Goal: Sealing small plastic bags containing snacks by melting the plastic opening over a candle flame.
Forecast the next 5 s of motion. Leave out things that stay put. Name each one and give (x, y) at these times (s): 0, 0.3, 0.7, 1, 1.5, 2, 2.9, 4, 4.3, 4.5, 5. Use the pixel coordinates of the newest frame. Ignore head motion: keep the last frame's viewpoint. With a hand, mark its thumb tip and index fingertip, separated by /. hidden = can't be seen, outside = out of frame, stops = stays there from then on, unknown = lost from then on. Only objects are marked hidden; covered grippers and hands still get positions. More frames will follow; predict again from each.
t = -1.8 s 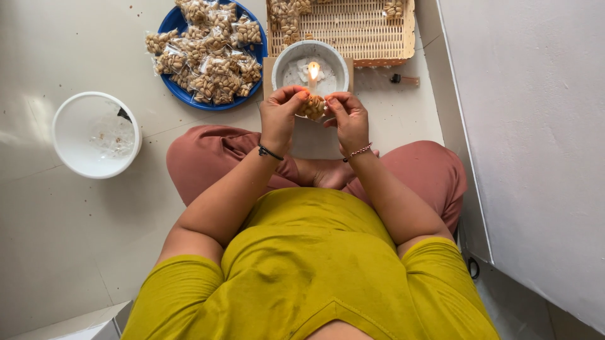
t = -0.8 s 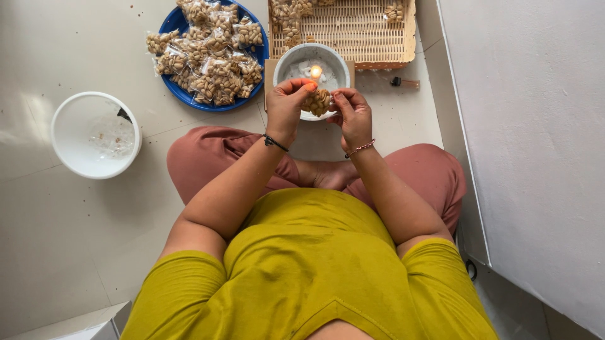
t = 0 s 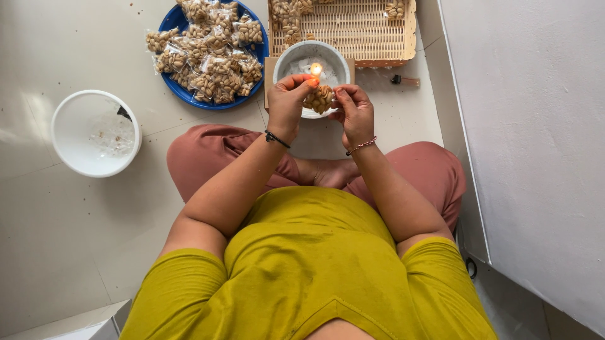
left hand: (318, 81)/(314, 79) (316, 78)/(313, 76) (314, 77)/(311, 75) (315, 77)/(312, 75) (314, 75)/(311, 73) (316, 77)/(313, 75) (312, 73)/(307, 70) (312, 74)/(309, 72) (307, 73)/(304, 70) (311, 73)/(308, 69) (315, 75)/(311, 73)

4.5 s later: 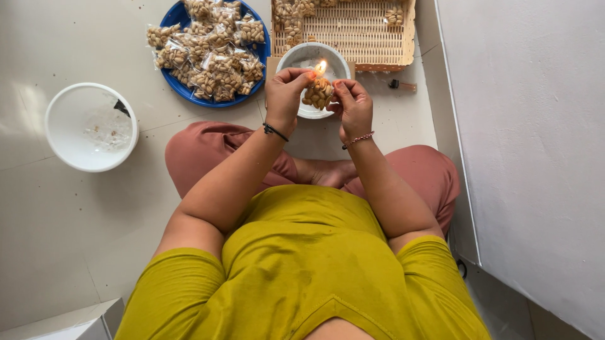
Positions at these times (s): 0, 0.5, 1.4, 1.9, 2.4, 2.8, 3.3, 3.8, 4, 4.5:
small clear bag of peanuts: (319, 93) (324, 96) (318, 94) (319, 94) (309, 101) (312, 102) (319, 96) stops
left hand: (316, 74)/(313, 71) (321, 77)/(316, 75) (312, 74)/(308, 72) (311, 74)/(309, 71) (305, 86)/(302, 76) (310, 89)/(310, 86) (314, 80)/(312, 79) (310, 76)/(309, 75) (317, 77)/(315, 76) (313, 77)/(310, 74)
right hand: (340, 83)/(336, 84) (345, 85)/(340, 86) (338, 82)/(335, 82) (339, 81)/(336, 82) (328, 90)/(325, 90) (327, 94)/(324, 93) (337, 81)/(334, 85) stops

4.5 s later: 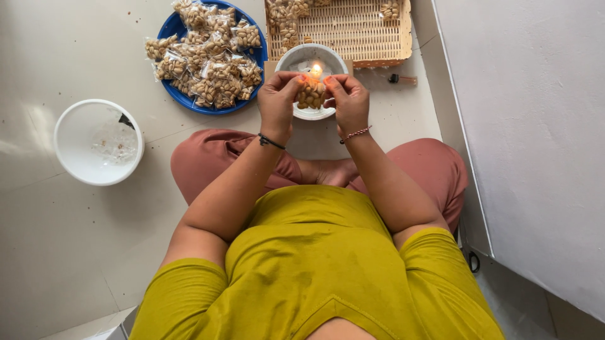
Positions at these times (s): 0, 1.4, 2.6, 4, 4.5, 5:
small clear bag of peanuts: (313, 93) (309, 99) (315, 104) (309, 95) (301, 126) (206, 61)
left hand: (303, 78)/(300, 75) (305, 83)/(301, 81) (309, 88)/(307, 88) (302, 78)/(299, 77) (299, 118)/(298, 112) (187, 53)/(187, 51)
right hand: (329, 78)/(328, 82) (328, 86)/(327, 88) (333, 87)/(330, 92) (326, 78)/(325, 85) (302, 116)/(302, 115) (368, 129)/(365, 124)

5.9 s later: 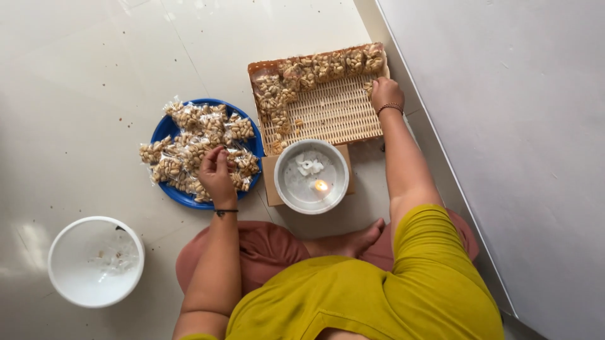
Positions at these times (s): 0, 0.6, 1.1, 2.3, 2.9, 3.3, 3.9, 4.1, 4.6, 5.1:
small clear bag of peanuts: (372, 90) (364, 102) (374, 116) (351, 244) (348, 238) stops
left hand: (222, 151)/(220, 147) (225, 151)/(224, 146) (222, 154)/(219, 150) (355, 234)/(352, 222) (355, 234)/(351, 219) (349, 227)/(345, 223) (347, 225)/(343, 223) (340, 223)/(339, 218) (341, 223)/(339, 218) (337, 225)/(336, 219)
right hand: (374, 83)/(377, 83) (361, 100)/(367, 96) (373, 114)/(382, 107) (359, 248)/(360, 242) (358, 230)/(359, 219) (352, 228)/(354, 229) (349, 224)/(348, 222) (350, 222)/(351, 221) (345, 225)/(344, 221) (349, 221)/(349, 218)

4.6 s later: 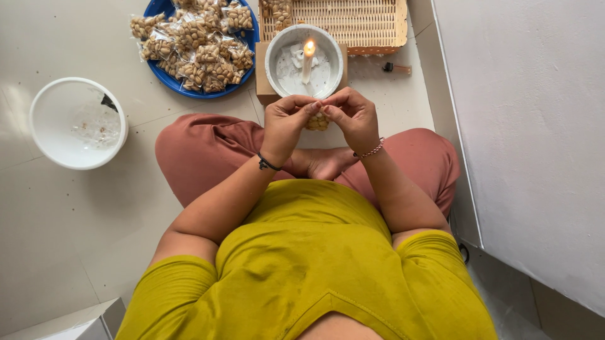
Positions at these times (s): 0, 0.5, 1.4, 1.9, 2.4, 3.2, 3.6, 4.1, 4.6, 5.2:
small clear bag of peanuts: (318, 120) (320, 120) (315, 120) (318, 123) (318, 128) (315, 124) (312, 122) (318, 126) (318, 129) (320, 132)
left hand: (320, 104)/(318, 100) (314, 106)/(314, 101) (307, 102)/(309, 99) (312, 108)/(314, 99) (310, 111)/(312, 110) (313, 111)/(306, 111) (329, 123)/(322, 103) (323, 118)/(322, 116) stops
right hand: (323, 107)/(323, 104) (329, 107)/(329, 104) (330, 105)/(324, 100) (333, 109)/(330, 103) (335, 114)/(334, 113) (331, 115)/(330, 102) (330, 112)/(328, 112) (326, 119)/(325, 110) (328, 113)/(327, 115) (330, 118)/(332, 113)

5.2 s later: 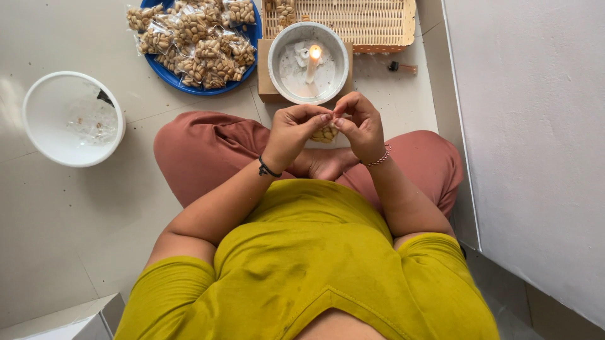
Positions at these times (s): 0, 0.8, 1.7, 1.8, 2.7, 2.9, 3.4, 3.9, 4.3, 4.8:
small clear bag of peanuts: (325, 131) (324, 128) (324, 132) (322, 130) (321, 117) (318, 111) (316, 86) (314, 80) stops
left hand: (330, 116)/(330, 110) (318, 113)/(325, 107) (326, 115)/(316, 119) (326, 114)/(312, 117) (312, 105)/(311, 103) (309, 97)/(310, 94) (309, 68)/(306, 66) (309, 61)/(305, 59) (311, 59)/(309, 58) (313, 58)/(309, 57)
right hand: (336, 117)/(338, 112) (340, 113)/(340, 110) (339, 117)/(335, 122) (340, 115)/(335, 118) (338, 103)/(334, 109) (337, 95)/(332, 101) (336, 73)/(329, 79) (338, 67)/(331, 73) stops

